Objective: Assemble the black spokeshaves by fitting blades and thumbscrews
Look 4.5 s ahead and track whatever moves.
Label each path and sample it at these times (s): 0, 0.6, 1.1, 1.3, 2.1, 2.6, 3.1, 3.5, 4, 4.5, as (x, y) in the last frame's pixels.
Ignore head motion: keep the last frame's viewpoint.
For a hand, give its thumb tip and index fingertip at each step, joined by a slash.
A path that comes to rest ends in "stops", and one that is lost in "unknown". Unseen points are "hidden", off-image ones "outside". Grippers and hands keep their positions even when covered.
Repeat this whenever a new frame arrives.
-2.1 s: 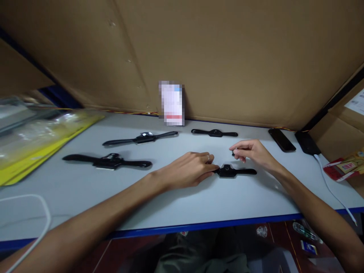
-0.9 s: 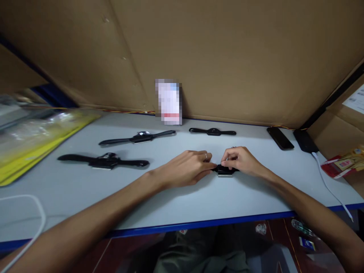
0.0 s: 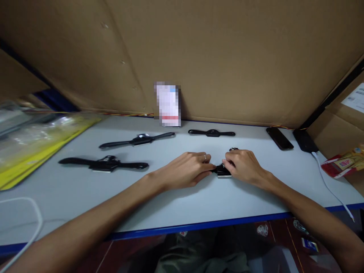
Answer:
right hand: (225, 160)/(228, 167) (222, 163)/(228, 174) (221, 162)/(230, 173) (222, 162)/(232, 172) (223, 158)/(229, 168) (224, 157)/(231, 168) (221, 159)/(221, 167) (222, 159)/(222, 168) (222, 159)/(221, 169) (230, 157)/(237, 168)

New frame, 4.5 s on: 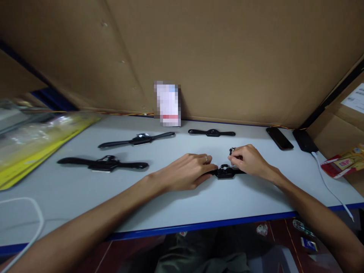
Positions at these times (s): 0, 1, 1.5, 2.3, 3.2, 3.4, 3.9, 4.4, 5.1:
right hand: (231, 157)/(238, 168) (232, 162)/(237, 172) (230, 159)/(238, 168) (223, 166)/(229, 176) (224, 169)/(228, 170) (224, 169)/(229, 170) (225, 169)/(228, 170) (224, 169)/(229, 170) (242, 172)/(238, 170)

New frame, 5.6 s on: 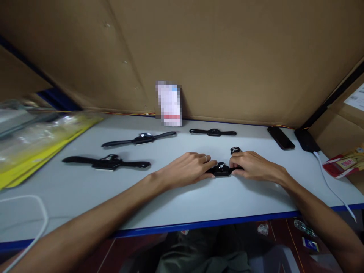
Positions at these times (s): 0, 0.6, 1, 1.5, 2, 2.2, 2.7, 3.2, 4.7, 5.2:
right hand: (236, 170)/(234, 172) (234, 171)/(233, 172) (226, 166)/(223, 165) (221, 167)/(225, 167) (221, 167)/(224, 167) (221, 167)/(224, 167) (221, 167)/(224, 167) (221, 163)/(226, 167) (221, 161)/(227, 169) (221, 161)/(228, 170)

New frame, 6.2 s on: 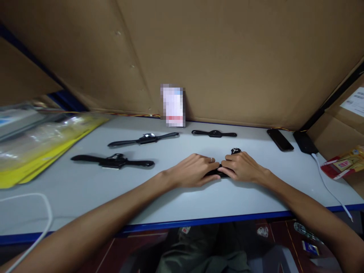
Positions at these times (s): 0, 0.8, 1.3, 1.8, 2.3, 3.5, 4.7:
black spokeshave: (223, 174) (222, 173) (216, 163) (189, 144) (190, 144) (181, 141) (181, 141)
black spokeshave: (215, 133) (215, 133) (215, 133) (215, 134) (223, 133) (219, 149) (220, 152)
silver thumbscrew: hidden hidden (216, 160) (189, 140) hidden hidden (180, 138)
left hand: (220, 176)/(212, 173) (220, 175)/(212, 173) (211, 166)/(205, 164) (176, 147)/(181, 144) (196, 147)/(205, 141) (205, 152)/(208, 148) (205, 155)/(211, 153)
right hand: (220, 168)/(226, 171) (220, 167)/(227, 171) (228, 150)/(232, 155) (238, 140)/(231, 133) (241, 140)/(238, 138) (240, 149)/(240, 152) (230, 163)/(235, 160)

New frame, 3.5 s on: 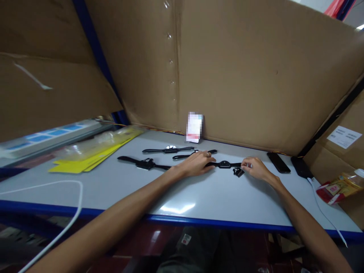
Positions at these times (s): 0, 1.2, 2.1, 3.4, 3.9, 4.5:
black spokeshave: (225, 165) (225, 167) (231, 175) stops
black cap plate: (237, 171) (237, 171) (237, 171) (237, 171) (237, 171) (223, 190)
left hand: (213, 166)/(215, 163) (212, 168)/(218, 167) (214, 173)/(222, 173) (214, 173)/(219, 174) (217, 175)/(219, 175) (217, 176)/(219, 175)
right hand: (242, 167)/(242, 169) (233, 177)/(237, 176) (234, 167)/(236, 170) (232, 170)/(233, 175) (238, 165)/(235, 169) (224, 190)/(230, 191)

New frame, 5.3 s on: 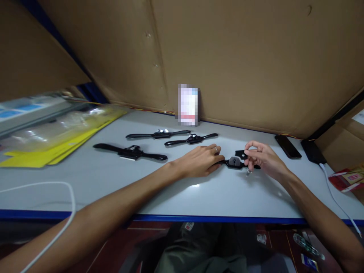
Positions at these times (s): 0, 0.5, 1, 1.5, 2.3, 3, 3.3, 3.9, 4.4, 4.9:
black cap plate: (241, 155) (248, 147) (240, 153) (234, 161) stops
silver thumbscrew: (249, 172) (249, 172) (249, 172) (249, 172) (246, 170) (245, 155) (236, 159) stops
right hand: (243, 151)/(246, 152) (246, 147)/(250, 148) (241, 152)/(244, 156) (236, 158)/(236, 161) (248, 168)/(252, 173) (242, 152)/(244, 154) (236, 158)/(236, 163) (233, 161)/(236, 165) (233, 161)/(235, 163) (237, 160)/(240, 166)

